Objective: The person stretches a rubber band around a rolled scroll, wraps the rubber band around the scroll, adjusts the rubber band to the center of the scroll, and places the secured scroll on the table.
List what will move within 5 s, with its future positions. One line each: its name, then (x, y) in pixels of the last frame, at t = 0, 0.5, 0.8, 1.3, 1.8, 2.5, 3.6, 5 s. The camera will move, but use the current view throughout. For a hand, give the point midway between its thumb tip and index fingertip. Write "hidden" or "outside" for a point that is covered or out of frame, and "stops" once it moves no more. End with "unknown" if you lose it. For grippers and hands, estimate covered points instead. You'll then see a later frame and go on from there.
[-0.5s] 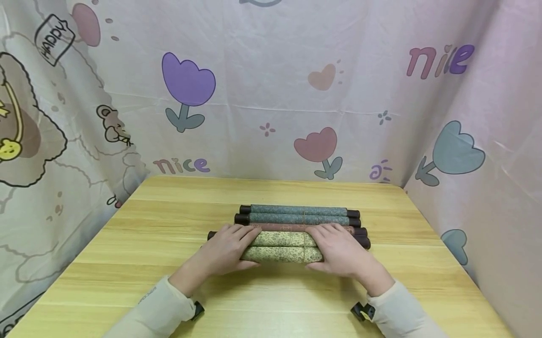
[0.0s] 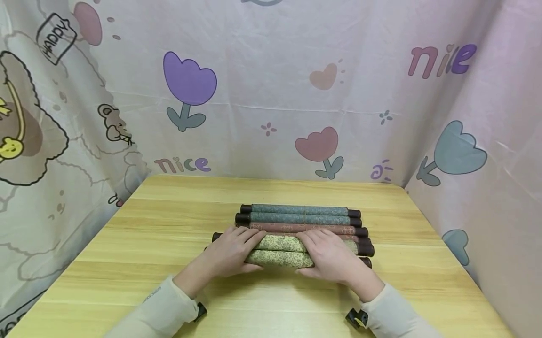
yellow-green patterned scroll: (290, 252) (291, 250) (288, 246) (290, 249) (289, 248) (287, 243) (288, 251) (313, 257)
thin yellow rubber band: (303, 250) (301, 253) (297, 246) (299, 249) (295, 248) (291, 243) (290, 251) (313, 257)
left hand: (258, 252) (259, 252) (256, 248) (257, 250) (257, 250) (253, 246) (253, 253) (276, 259)
right hand: (292, 254) (288, 255) (295, 249) (292, 251) (293, 251) (306, 245) (318, 255) (339, 260)

